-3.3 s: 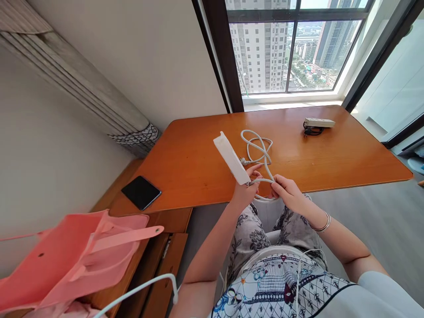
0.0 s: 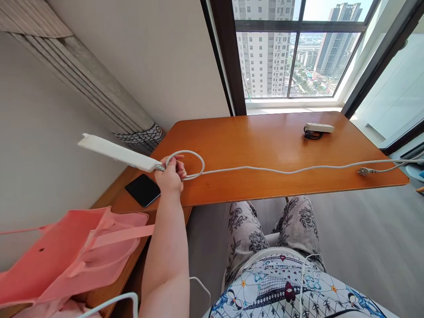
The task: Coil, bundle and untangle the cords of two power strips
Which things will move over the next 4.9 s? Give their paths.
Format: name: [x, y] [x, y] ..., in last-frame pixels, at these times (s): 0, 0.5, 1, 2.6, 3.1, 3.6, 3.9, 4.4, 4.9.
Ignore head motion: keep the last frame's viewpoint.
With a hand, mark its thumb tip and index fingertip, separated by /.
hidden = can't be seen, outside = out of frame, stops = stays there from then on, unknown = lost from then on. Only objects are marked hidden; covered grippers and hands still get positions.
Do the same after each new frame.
white power strip with white cord: [119, 154] [162, 137] [196, 136] [253, 153] [263, 155] [257, 148] [244, 143] [248, 146] [234, 149]
left hand: [177, 156]/[181, 158] [212, 150]/[216, 159] [230, 160]/[234, 167] unknown

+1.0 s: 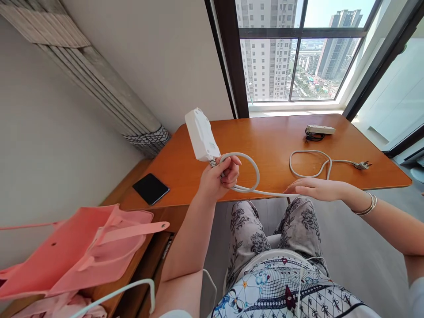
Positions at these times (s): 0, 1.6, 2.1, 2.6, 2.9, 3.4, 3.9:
white power strip with white cord: [202, 135] [256, 152] [265, 155] [259, 147] [246, 143] [250, 146] [237, 149]
right hand: [291, 195]/[286, 201] [268, 183]/[260, 170] [259, 230]/[255, 233] [266, 193]/[264, 183] [268, 192]/[265, 184] [292, 165]/[286, 166] [285, 181]/[274, 177]

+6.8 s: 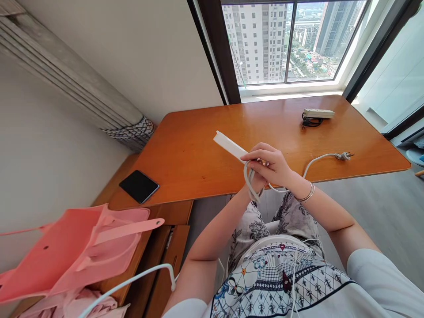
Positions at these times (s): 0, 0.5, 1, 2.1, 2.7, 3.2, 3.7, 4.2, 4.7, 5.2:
white power strip with white cord: [231, 148] [234, 138] [259, 137] [250, 134] [243, 128] [247, 134] [264, 141] [277, 145] [285, 157] [289, 158]
left hand: [271, 159]/[270, 157] [265, 156]/[264, 160] [254, 160]/[254, 161] [271, 164]/[267, 164] [266, 149]/[263, 157] [265, 165]/[265, 163] [260, 169]/[264, 151] [258, 166]/[261, 160] [258, 175]/[264, 157] [266, 159]/[269, 158]
right hand: [249, 162]/[238, 161] [265, 161]/[257, 146] [274, 176]/[265, 173] [272, 157]/[268, 154] [276, 162]/[273, 164] [284, 155]/[285, 147] [279, 156]/[273, 147] [271, 166]/[276, 145] [279, 158]/[274, 155] [288, 149]/[279, 153]

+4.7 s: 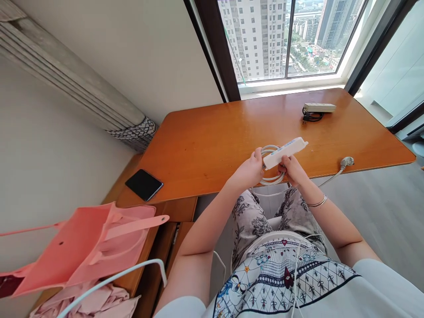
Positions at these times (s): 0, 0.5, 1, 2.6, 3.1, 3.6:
white power strip with white cord: [285, 153] [288, 154] [289, 156] [282, 123] [279, 160] [286, 161]
left hand: [258, 171]/[264, 154] [266, 155]/[269, 155] [268, 151]/[269, 154] [241, 123]/[244, 138] [250, 144]/[249, 151] [273, 147]/[267, 156]
right hand: [279, 153]/[274, 151] [288, 144]/[278, 149] [284, 152]/[277, 152] unknown

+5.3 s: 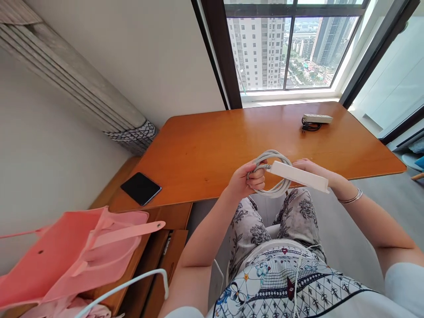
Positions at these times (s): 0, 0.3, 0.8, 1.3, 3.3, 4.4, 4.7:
white power strip with white cord: [299, 177] [298, 186] [302, 187] [295, 192] [336, 153] [336, 143] [335, 142]
left hand: [259, 160]/[265, 164] [262, 167]/[267, 169] [270, 171]/[276, 172] [271, 168]/[276, 169] [272, 162]/[270, 160] stops

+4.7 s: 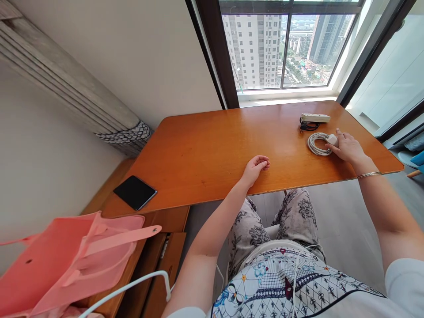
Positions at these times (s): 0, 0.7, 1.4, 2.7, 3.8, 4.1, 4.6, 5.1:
white power strip with white cord: [333, 141] [341, 144] [341, 144] [341, 144] [316, 144] [290, 143] [292, 148] [294, 148]
left hand: [269, 162]/[267, 161] [269, 163]/[267, 161] [269, 163]/[268, 162] [249, 154]/[252, 154] [251, 156]/[254, 156] [255, 157]/[252, 150] [243, 145]/[246, 149] [216, 135]/[231, 145]
right hand: [324, 144]/[335, 129] [294, 155]/[291, 148] [266, 162]/[265, 153] [336, 143]/[347, 134] [292, 149]/[292, 146] [266, 145]/[266, 138] [292, 131]/[292, 129] [288, 150]/[293, 139]

